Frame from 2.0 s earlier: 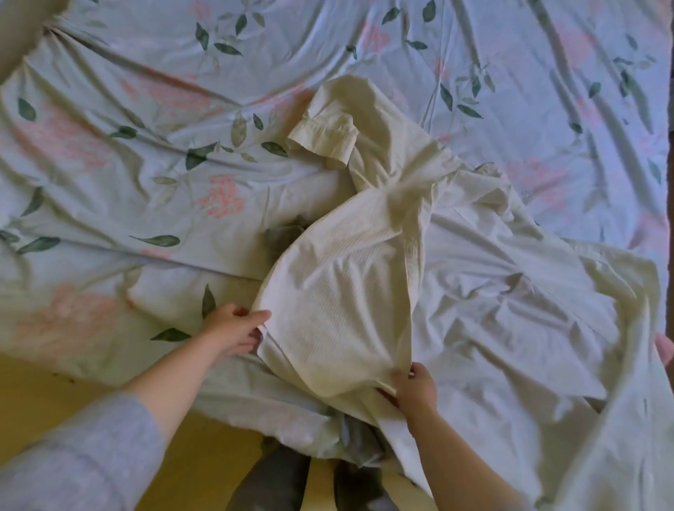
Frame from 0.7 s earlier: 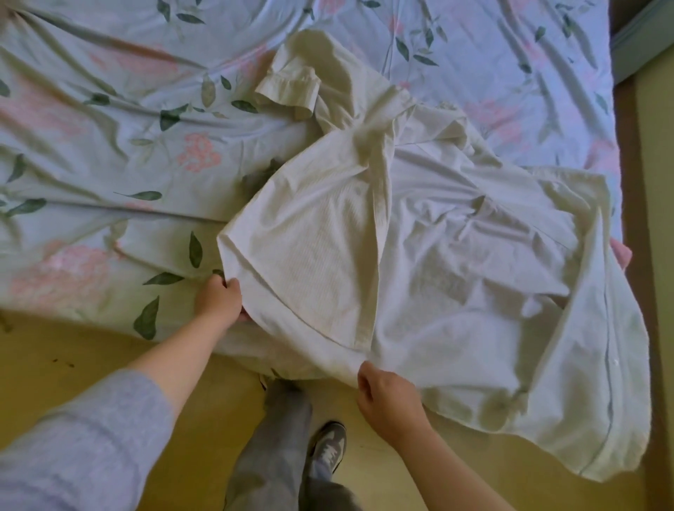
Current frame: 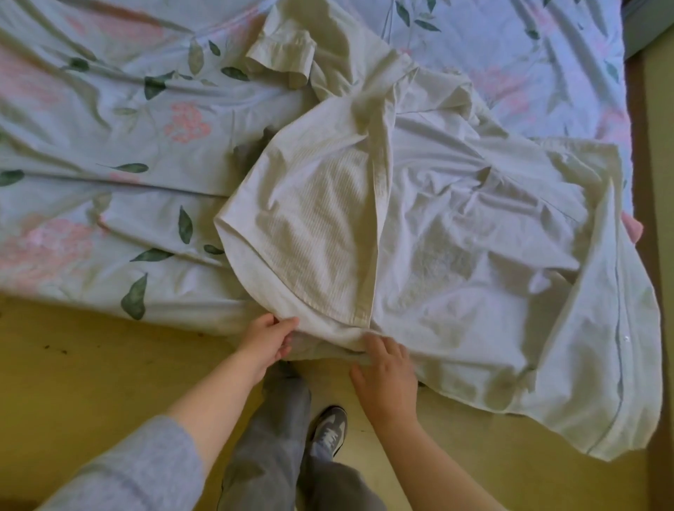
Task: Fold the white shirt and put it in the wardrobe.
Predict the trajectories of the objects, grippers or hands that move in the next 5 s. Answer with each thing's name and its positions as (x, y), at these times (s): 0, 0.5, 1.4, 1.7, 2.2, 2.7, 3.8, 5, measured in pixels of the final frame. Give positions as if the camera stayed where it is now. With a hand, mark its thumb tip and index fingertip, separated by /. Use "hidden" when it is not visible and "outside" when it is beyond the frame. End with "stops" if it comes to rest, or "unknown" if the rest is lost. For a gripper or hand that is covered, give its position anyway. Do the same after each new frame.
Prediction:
white button-up shirt: (432, 237) (428, 236) (427, 237) (427, 234) (424, 236) (420, 239) (419, 238) (413, 239)
left hand: (298, 321)/(296, 324) (287, 320)/(292, 319) (268, 249)/(253, 253) (239, 221)/(240, 220) (202, 235)/(206, 236) (228, 230)/(212, 237) (340, 136)/(331, 134) (411, 124)/(382, 116)
right hand: (354, 363)/(360, 337) (404, 365)/(391, 332) (372, 329)/(369, 346) (354, 328)/(349, 336) (337, 339)/(336, 350) (341, 302)/(349, 318) (413, 142)/(436, 142) (449, 106)/(456, 97)

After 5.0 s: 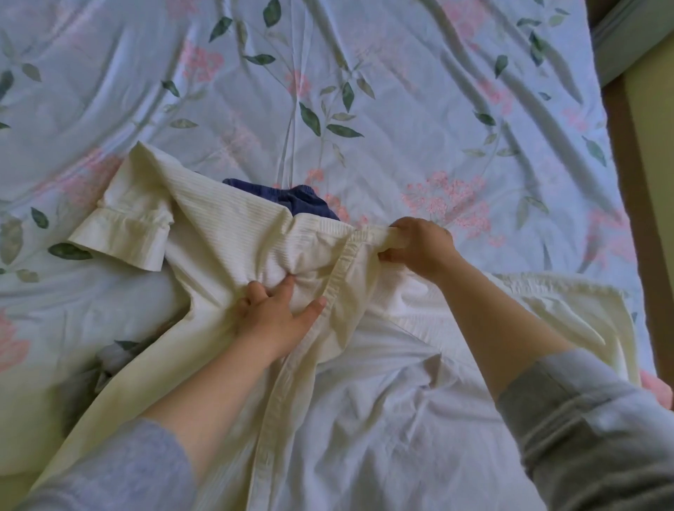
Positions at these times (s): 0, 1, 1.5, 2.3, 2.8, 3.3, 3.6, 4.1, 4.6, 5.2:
white button-up shirt: (353, 437) (371, 461) (377, 448) (368, 458) (358, 475) (358, 475) (370, 472) (385, 467) (393, 484) (336, 433)
left hand: (323, 297)/(291, 271) (377, 366)/(367, 360) (336, 242)/(334, 210) (319, 327)/(322, 308) outside outside outside outside outside outside
right hand: (379, 255)/(390, 234) (439, 245)/(436, 256) (440, 244)/(438, 242) (470, 290)/(479, 281) outside outside outside outside outside outside

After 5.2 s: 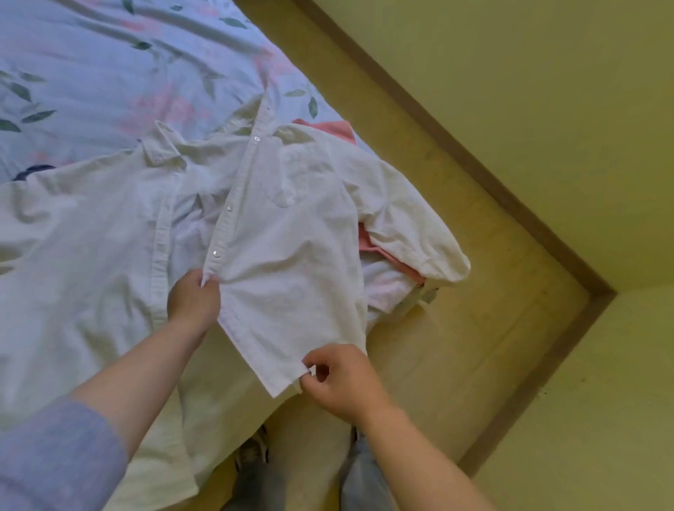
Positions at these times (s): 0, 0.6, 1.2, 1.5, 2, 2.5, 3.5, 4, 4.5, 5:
white button-up shirt: (190, 290) (187, 290) (196, 290) (195, 289) (200, 286) (200, 286) (218, 294) (209, 289) (189, 281) (199, 278)
left hand: (209, 275)/(216, 285) (220, 327)/(206, 326) (291, 312)/(280, 284) (285, 299)/(276, 281) (262, 245)/(257, 241) (254, 156)/(229, 153) (208, 133)/(216, 134) (276, 147)/(272, 136) (356, 208)/(335, 185) (364, 224)/(361, 220)
right hand: (301, 370)/(297, 368) (342, 340)/(362, 335) (367, 378)/(371, 377) (354, 309)/(363, 310) (361, 251)/(368, 243) (318, 150)/(315, 142) (314, 136)/(311, 140) (354, 152)/(360, 157) (420, 187)/(430, 197) (441, 228)/(448, 229)

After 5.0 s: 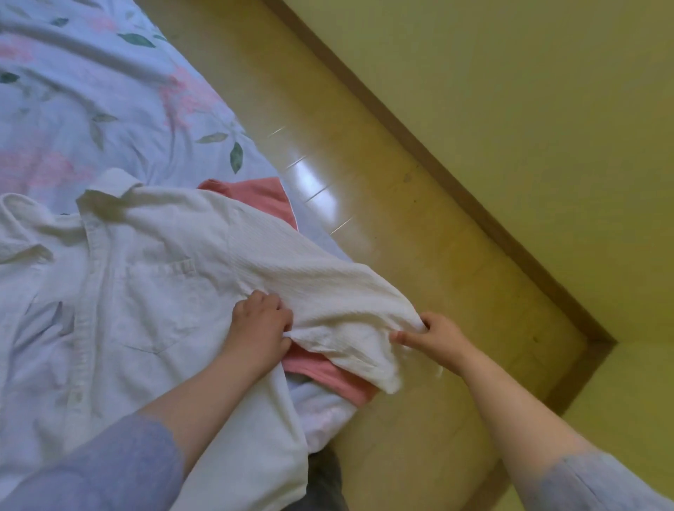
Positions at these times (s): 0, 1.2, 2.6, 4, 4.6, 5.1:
white button-up shirt: (68, 411) (158, 276) (1, 414) (64, 435) (71, 416) (66, 421)
left hand: (288, 331)/(287, 322) (332, 269)/(334, 240) (262, 342)/(231, 266) outside (1, 320)/outside (29, 319)/(30, 314)
right hand: (390, 337)/(399, 337) (383, 324)/(392, 316) (355, 248)/(365, 276) (148, 279)/(149, 252) (175, 258)/(186, 217) (131, 267)/(142, 223)

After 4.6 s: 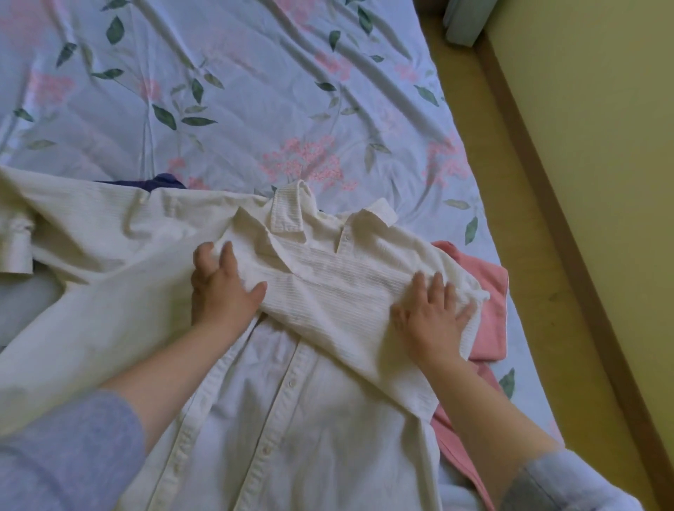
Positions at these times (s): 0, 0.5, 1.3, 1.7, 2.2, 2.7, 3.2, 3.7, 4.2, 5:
white button-up shirt: (269, 390) (271, 395) (227, 373) (207, 359) (160, 339) (181, 340) (136, 334) (227, 365) (216, 373) (212, 376)
left hand: (264, 282)/(226, 245) (285, 294)/(275, 284) (63, 279)/(51, 291) (38, 245)/(34, 259) outside (11, 211)/(22, 215) (53, 217)/(61, 203) (114, 304)/(124, 271) (84, 284)/(63, 307) (59, 310)/(53, 303)
right hand: (402, 301)/(426, 270) (382, 298)/(401, 262) (200, 245)/(211, 228) (119, 211)/(127, 184) (118, 176)/(126, 172) (110, 210)/(119, 187) (172, 169)/(184, 168) (198, 272)/(228, 266) (216, 305)/(246, 314) (196, 220)/(229, 215)

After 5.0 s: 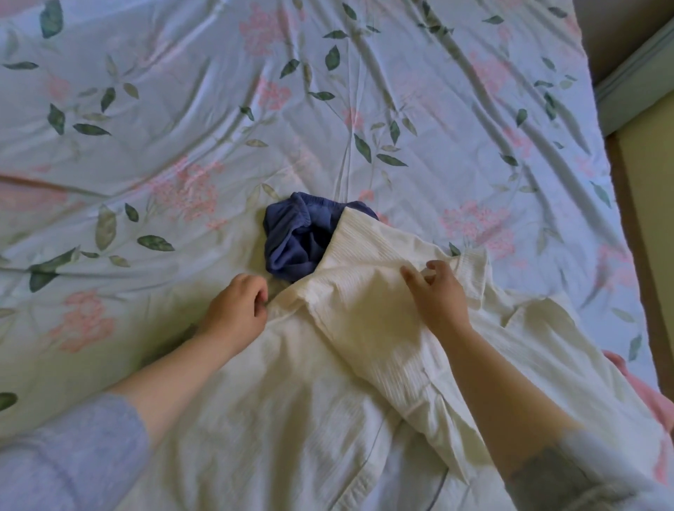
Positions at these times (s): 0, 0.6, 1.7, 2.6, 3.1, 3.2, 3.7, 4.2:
white button-up shirt: (405, 432) (424, 449) (426, 438) (433, 420) (429, 423) (428, 424) (457, 421) (516, 484)
left hand: (257, 308)/(260, 303) (283, 300)/(303, 284) (448, 402)/(419, 322) (464, 287)/(461, 258) (467, 278)/(458, 244) (465, 277)/(455, 249) (494, 260)/(487, 246) (531, 283)/(520, 265)
right hand: (407, 265)/(424, 264) (470, 376)/(471, 392) (507, 430)/(508, 435) (561, 349)/(584, 329) (554, 309)/(562, 305) (552, 307)/(560, 302) (596, 307)/(600, 314) outside

